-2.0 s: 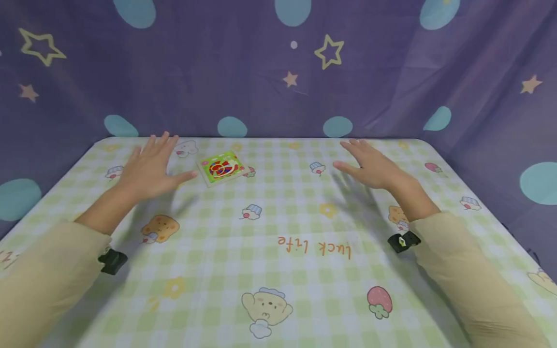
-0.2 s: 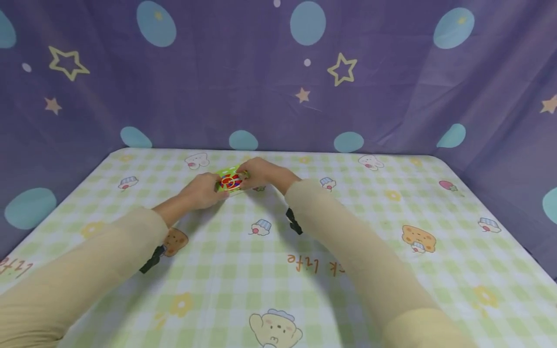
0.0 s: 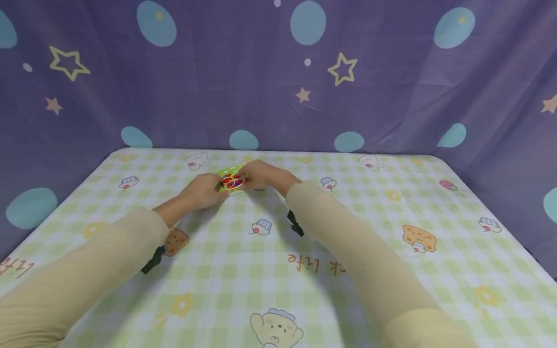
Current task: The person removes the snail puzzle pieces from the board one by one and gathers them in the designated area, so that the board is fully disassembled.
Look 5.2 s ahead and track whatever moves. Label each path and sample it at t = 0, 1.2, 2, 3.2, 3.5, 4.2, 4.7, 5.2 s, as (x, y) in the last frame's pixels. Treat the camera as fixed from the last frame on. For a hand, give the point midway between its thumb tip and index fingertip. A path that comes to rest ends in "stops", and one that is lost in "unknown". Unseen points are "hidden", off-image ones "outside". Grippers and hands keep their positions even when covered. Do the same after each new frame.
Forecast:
wooden snail puzzle board: (231, 180) (255, 194) (282, 212) (289, 240) stops
left hand: (219, 186) (239, 199) (262, 218) (270, 247) (270, 248) (269, 244) (283, 240) (289, 246)
right hand: (233, 183) (256, 197) (286, 220) (297, 249) (297, 249) (303, 243) (299, 229) (296, 229)

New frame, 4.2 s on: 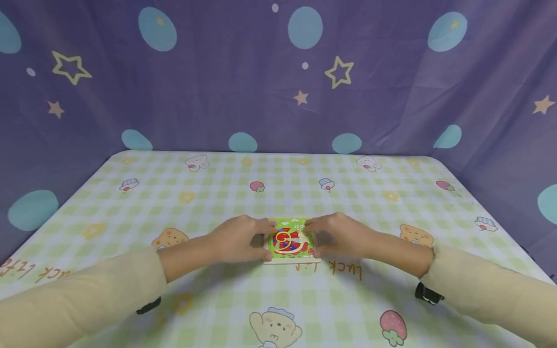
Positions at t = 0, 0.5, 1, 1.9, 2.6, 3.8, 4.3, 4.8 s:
left hand: (269, 243) (282, 240) (288, 245) stops
right hand: (302, 243) (298, 229) (295, 229) (296, 225) (295, 225) (296, 224) (297, 220) (297, 218)

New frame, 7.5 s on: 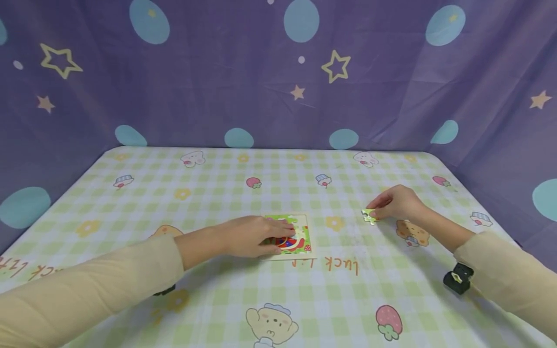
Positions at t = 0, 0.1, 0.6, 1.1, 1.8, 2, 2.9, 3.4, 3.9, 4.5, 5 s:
green edge puzzle piece with cloud: (288, 219) (288, 219) (288, 219) (288, 219) (288, 219) (288, 219) (287, 221) (288, 219) (287, 218) (286, 219) (302, 218)
left hand: (283, 243) (283, 243) (283, 244) (278, 245) (270, 247) stops
right hand: (363, 212) (362, 212) (363, 213) (363, 214) (340, 208) (325, 208) (286, 219) (285, 219) (284, 217) (283, 216) (298, 216)

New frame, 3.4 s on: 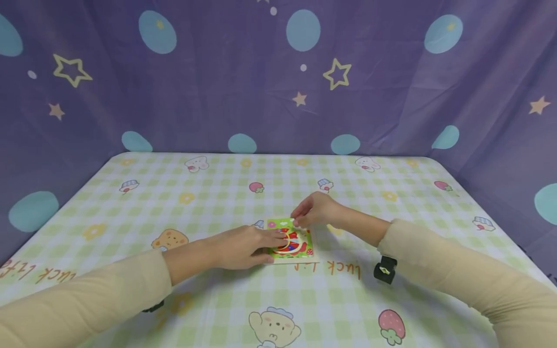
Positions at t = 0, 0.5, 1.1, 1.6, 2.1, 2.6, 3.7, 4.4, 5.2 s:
green edge puzzle piece with cloud: (290, 222) (289, 222) (289, 222) (304, 222) (326, 222) (344, 223) (350, 222) (353, 223) hidden
right hand: (287, 222) (286, 220) (285, 219) (300, 219) (322, 220) (339, 219) (346, 220) (335, 211) (285, 221)

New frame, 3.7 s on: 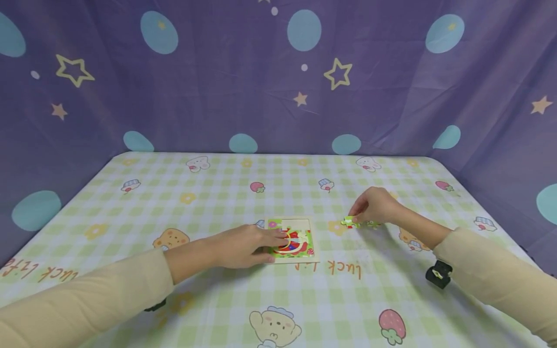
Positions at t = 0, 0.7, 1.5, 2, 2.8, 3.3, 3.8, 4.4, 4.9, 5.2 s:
right hand: (347, 220) (336, 211) (286, 221) (273, 224) (270, 223) (268, 222) (267, 221) (269, 220) (271, 219) (274, 217)

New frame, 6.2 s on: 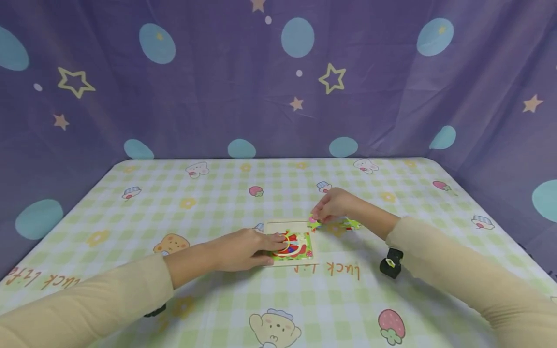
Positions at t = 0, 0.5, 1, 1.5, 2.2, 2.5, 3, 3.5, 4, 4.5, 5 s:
green puzzle piece with pink flower: (314, 223) (328, 225) (329, 224) (331, 226) hidden hidden hidden hidden hidden hidden hidden
left hand: (275, 253) (275, 254) (275, 254) (276, 255) (286, 263) stops
right hand: (308, 218) (320, 220) (321, 220) (321, 220) (298, 237) (297, 239) (298, 238) (297, 236) (296, 233) (297, 233) (302, 234)

